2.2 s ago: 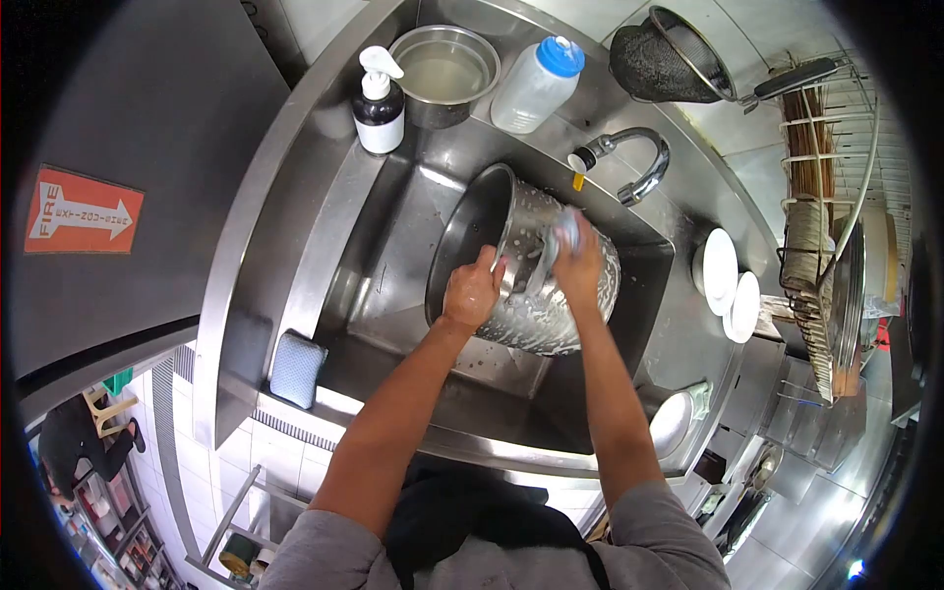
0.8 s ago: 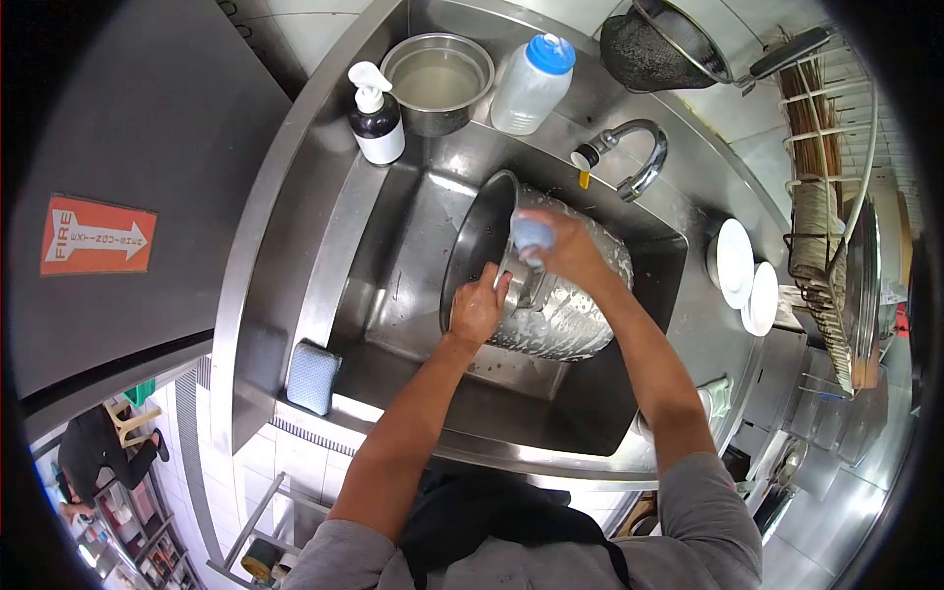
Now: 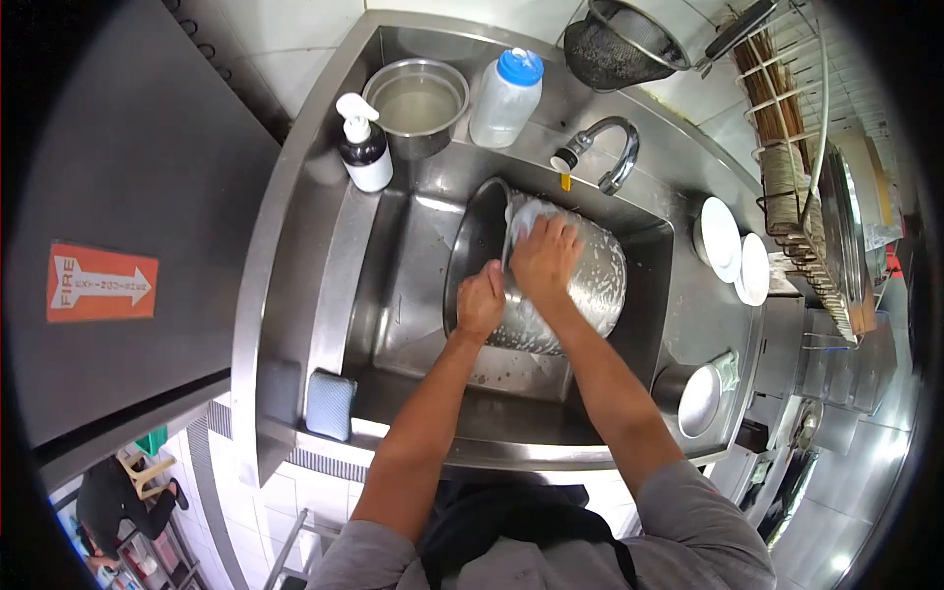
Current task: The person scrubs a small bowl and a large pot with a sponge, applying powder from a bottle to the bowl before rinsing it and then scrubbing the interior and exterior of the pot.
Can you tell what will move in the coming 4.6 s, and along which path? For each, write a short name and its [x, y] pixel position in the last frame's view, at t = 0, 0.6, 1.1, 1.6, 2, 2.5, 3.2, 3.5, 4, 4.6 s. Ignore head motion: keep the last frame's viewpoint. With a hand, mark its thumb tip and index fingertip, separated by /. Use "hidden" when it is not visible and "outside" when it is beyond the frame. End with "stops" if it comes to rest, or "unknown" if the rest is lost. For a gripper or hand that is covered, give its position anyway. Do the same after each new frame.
light blue soapy sponge: [529, 220] [516, 273] [581, 263] [561, 282] [556, 288] [557, 291] [523, 238] [526, 224] [552, 217] [557, 217]
right hand: [523, 242]/[538, 224] [517, 289]/[523, 271] [576, 272]/[588, 257] [568, 294]/[554, 277] [569, 293]/[556, 279] [559, 305]/[553, 284] [521, 256]/[518, 223] [529, 240]/[520, 214] [541, 227]/[556, 205] [551, 226]/[565, 211]

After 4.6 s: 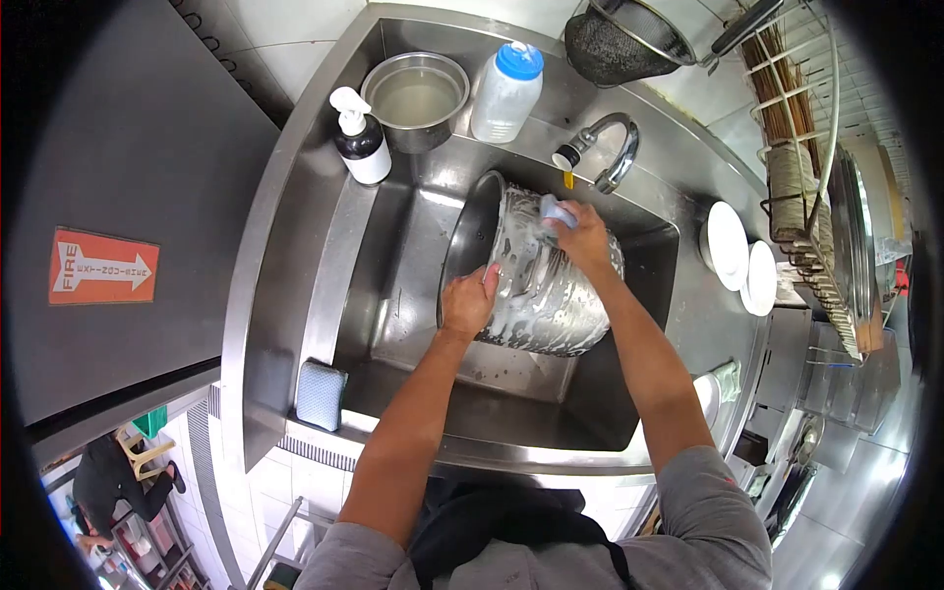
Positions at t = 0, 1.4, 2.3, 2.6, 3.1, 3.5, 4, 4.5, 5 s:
light blue soapy sponge: [558, 215] [557, 282] [488, 339] [494, 320] [517, 256] [511, 252] [522, 249] [516, 251] [507, 295]
right hand: [551, 224]/[565, 209] [572, 291]/[558, 278] [492, 356]/[490, 335] [492, 334]/[496, 313] [502, 278]/[507, 260] [495, 289]/[508, 256] [486, 262]/[517, 257] [484, 264]/[517, 263] [507, 337]/[506, 308]

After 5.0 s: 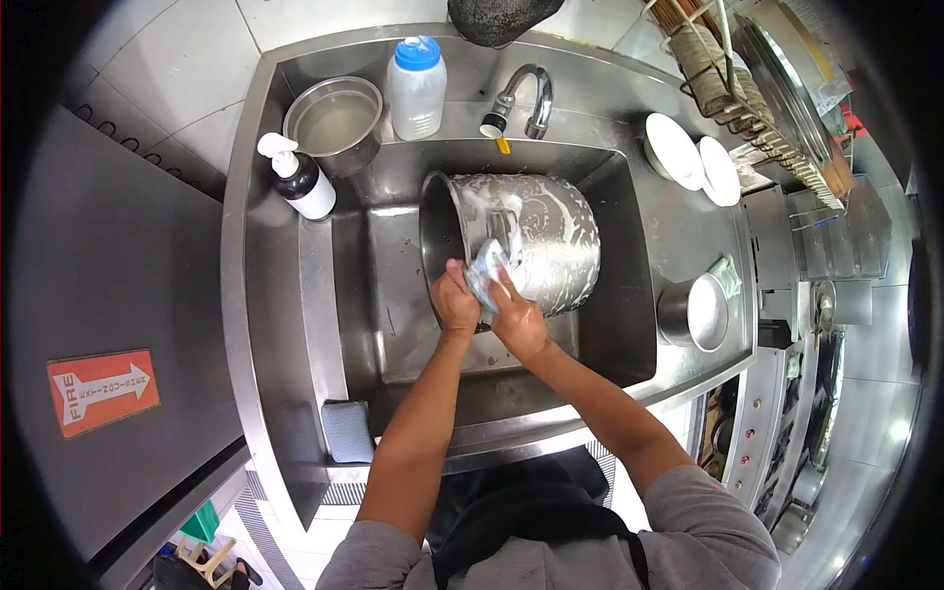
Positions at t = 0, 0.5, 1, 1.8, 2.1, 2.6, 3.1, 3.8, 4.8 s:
large steel pot: [510, 246] [518, 256] [523, 247] [520, 245] [523, 247] [527, 261] [520, 279] [504, 258] [501, 248]
light blue soapy sponge: [485, 271] [492, 308] [511, 316] [480, 230] [477, 236] [555, 213] [461, 271] [459, 231] [466, 232]
left hand: [455, 261]/[468, 271] [476, 221]/[470, 237] [476, 188]/[464, 202] [457, 239]/[461, 252] [462, 252]/[464, 262] [477, 273]/[475, 291] [455, 310]/[454, 324] [429, 287]/[445, 301] [464, 326]/[453, 317]
right hand: [501, 310]/[489, 283] [502, 330]/[488, 313] [519, 350]/[509, 328] [477, 228]/[468, 207] [478, 237]/[469, 213] [549, 227]/[550, 207] [467, 293]/[461, 260] [458, 254]/[464, 216] [472, 251]/[473, 222]

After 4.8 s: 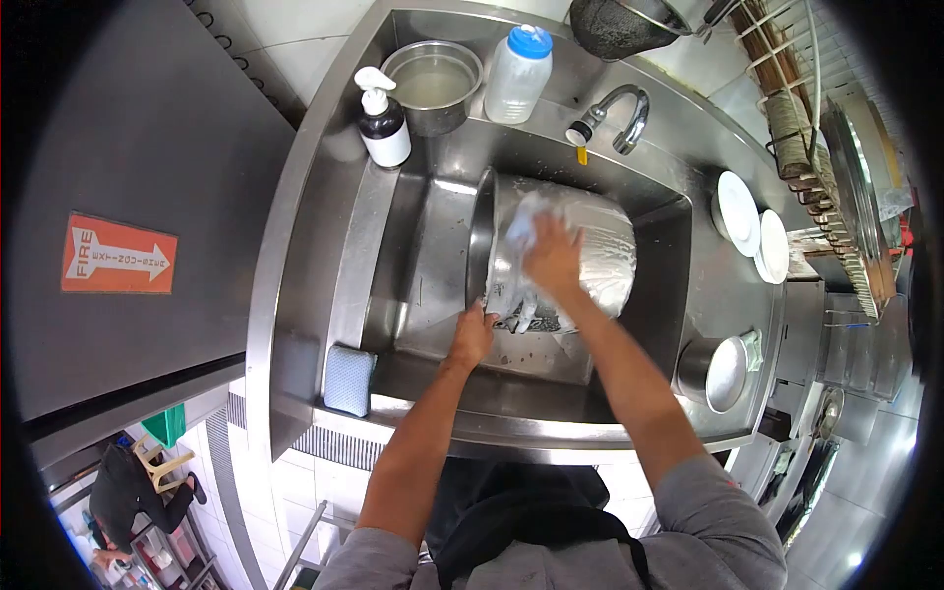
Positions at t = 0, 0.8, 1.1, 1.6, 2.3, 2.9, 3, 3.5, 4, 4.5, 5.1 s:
large steel pot: [552, 252] [538, 246] [540, 251] [539, 253] [541, 260] [544, 259] [545, 258] [547, 259] [546, 262] [563, 261] [579, 281]
light blue soapy sponge: [525, 226] [505, 196] [488, 247] [488, 208] [507, 260] [621, 252] [575, 245] [496, 235] [622, 254] [737, 364] [745, 362]
left hand: [493, 316]/[486, 303] [479, 287]/[475, 272] [472, 300]/[469, 295] [471, 311]/[469, 301] [485, 317]/[474, 306] [491, 319]/[482, 308] [492, 314]/[482, 304] [488, 322]/[480, 309] [476, 324]/[475, 309] [505, 237]/[490, 245] [531, 281]/[513, 269]
right hand: [525, 245]/[534, 218] [505, 208]/[504, 184] [490, 255]/[483, 235] [486, 222]/[486, 202] [512, 282]/[517, 254] [611, 260]/[623, 244] [564, 262]/[575, 240] [496, 242]/[497, 218] [614, 256]/[627, 239] [735, 360]/[750, 353] [733, 362]/[756, 346]

